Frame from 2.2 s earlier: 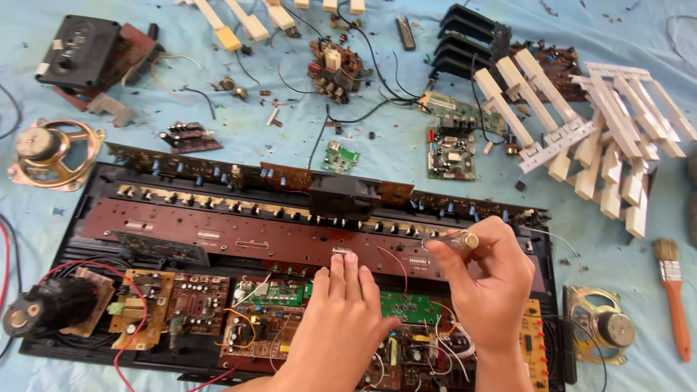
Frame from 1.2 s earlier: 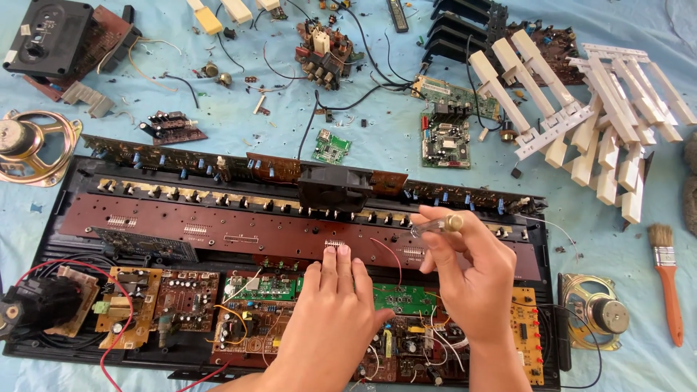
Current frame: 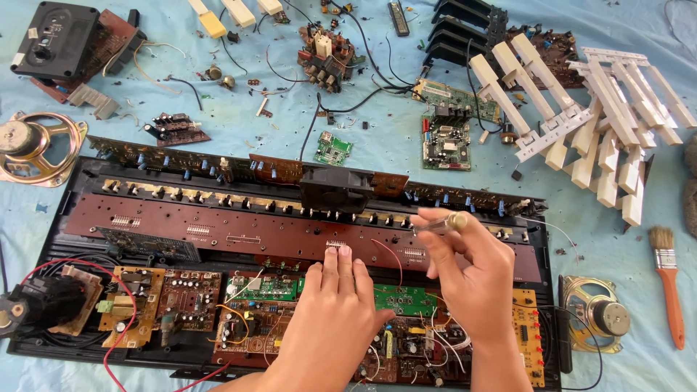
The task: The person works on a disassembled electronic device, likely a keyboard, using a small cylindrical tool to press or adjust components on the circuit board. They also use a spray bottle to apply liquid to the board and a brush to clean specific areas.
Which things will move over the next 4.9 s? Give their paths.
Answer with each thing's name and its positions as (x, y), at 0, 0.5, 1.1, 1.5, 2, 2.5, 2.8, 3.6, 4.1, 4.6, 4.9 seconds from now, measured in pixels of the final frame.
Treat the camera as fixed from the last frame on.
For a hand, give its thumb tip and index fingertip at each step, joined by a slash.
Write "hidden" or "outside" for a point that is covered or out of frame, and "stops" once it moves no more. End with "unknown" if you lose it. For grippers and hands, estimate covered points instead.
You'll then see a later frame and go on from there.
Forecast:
clear-handled screwdriver with brass cap: (442, 223) (430, 248) (425, 234) (435, 218) (423, 226) (421, 230) (430, 229) (423, 236) (425, 231) (460, 213) (454, 214)
right hand: (422, 234)/(424, 223) (405, 248)/(413, 234) (407, 243)/(409, 229) (428, 229)/(416, 199) (416, 236)/(407, 215) (414, 237)/(398, 220) (416, 236)/(409, 220) (418, 243)/(410, 224) (418, 244)/(421, 231) (439, 229)/(450, 224) (436, 229)/(448, 223)

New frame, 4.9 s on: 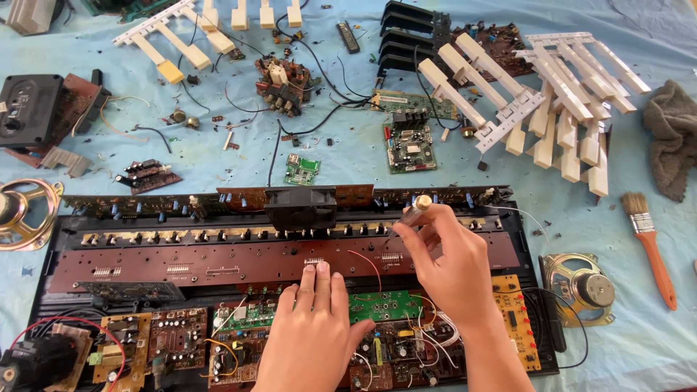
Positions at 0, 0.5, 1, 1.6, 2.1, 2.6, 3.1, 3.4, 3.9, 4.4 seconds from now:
clear-handled screwdriver with brass cap: (413, 213) (405, 218) (408, 214) (400, 219) (407, 208) (398, 217) (385, 231) (394, 219) stops
left hand: (373, 327)/(336, 275) (372, 326)/(335, 275) (383, 326)/(340, 274) (360, 308)/(341, 275) (351, 288)/(347, 266) (356, 287)/(350, 265) (376, 320)/(337, 272) (377, 326)/(338, 274) (376, 315)/(338, 270) (378, 319)/(339, 271)
right hand: (398, 231)/(409, 223) (393, 238)/(399, 224) (392, 237)/(403, 232) (388, 232)/(389, 210) (396, 227)/(392, 217) unknown

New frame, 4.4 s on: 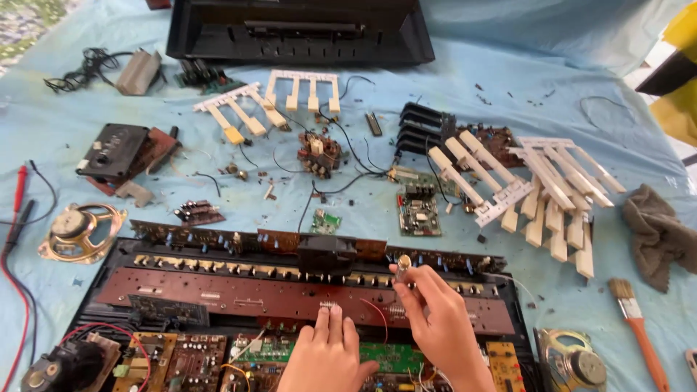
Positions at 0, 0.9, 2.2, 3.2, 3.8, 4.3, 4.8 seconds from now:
clear-handled screwdriver with brass cap: (402, 269) (397, 265) (417, 275) (644, 320) (550, 357) stops
paintbrush with orange handle: (638, 329) (638, 329) (638, 329) (638, 329) (638, 329) (653, 328) (643, 317)
left hand: (379, 370)/(347, 317) (368, 339)/(348, 317) (381, 366)/(352, 312) (372, 366)/(346, 316) stops
right hand: (398, 286)/(394, 283) (395, 284)/(389, 273) (396, 286)/(418, 288) (627, 331)/(642, 318) (563, 378)/(571, 389) (688, 381)/(676, 371) (651, 336)/(663, 338)

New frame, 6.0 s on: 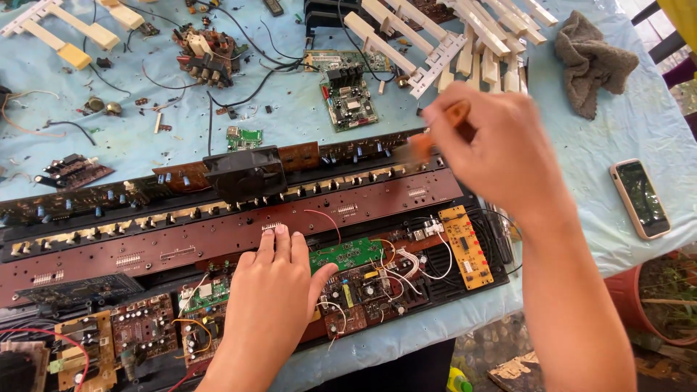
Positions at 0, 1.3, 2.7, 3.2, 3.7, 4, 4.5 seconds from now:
paintbrush with orange handle: (436, 133) (464, 182) (400, 196) (400, 184) (409, 181) (411, 172) (448, 175)
left hand: (335, 271)/(295, 235) (334, 273)/(292, 237) (332, 274)/(290, 239) (331, 272)/(290, 237) (333, 273)/(290, 236) (331, 273)/(290, 236) (329, 274)/(287, 249)
right hand: (425, 121)/(428, 143) (448, 178)/(464, 184) (397, 203)/(390, 190) (403, 192)/(398, 183) (411, 186)/(404, 176) (418, 190)/(418, 179) (431, 194)/(442, 197)

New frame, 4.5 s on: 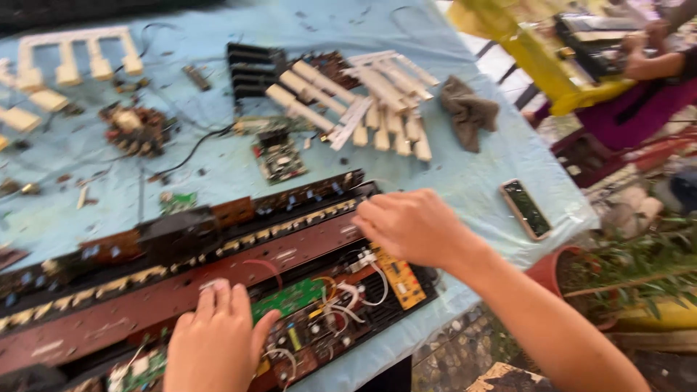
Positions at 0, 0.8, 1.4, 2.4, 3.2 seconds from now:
paintbrush with orange handle: (360, 207) (343, 252) hidden (323, 235) (200, 279)
left hand: (279, 317)/(234, 299) (277, 312)/(233, 292) (279, 312)/(235, 301) (286, 317)/(235, 290) (330, 351)/(297, 350)
right hand: (355, 225)/(366, 227) (344, 257)/(348, 256) (347, 231)/(356, 243) (323, 222)/(325, 232) (173, 277)/(195, 283)

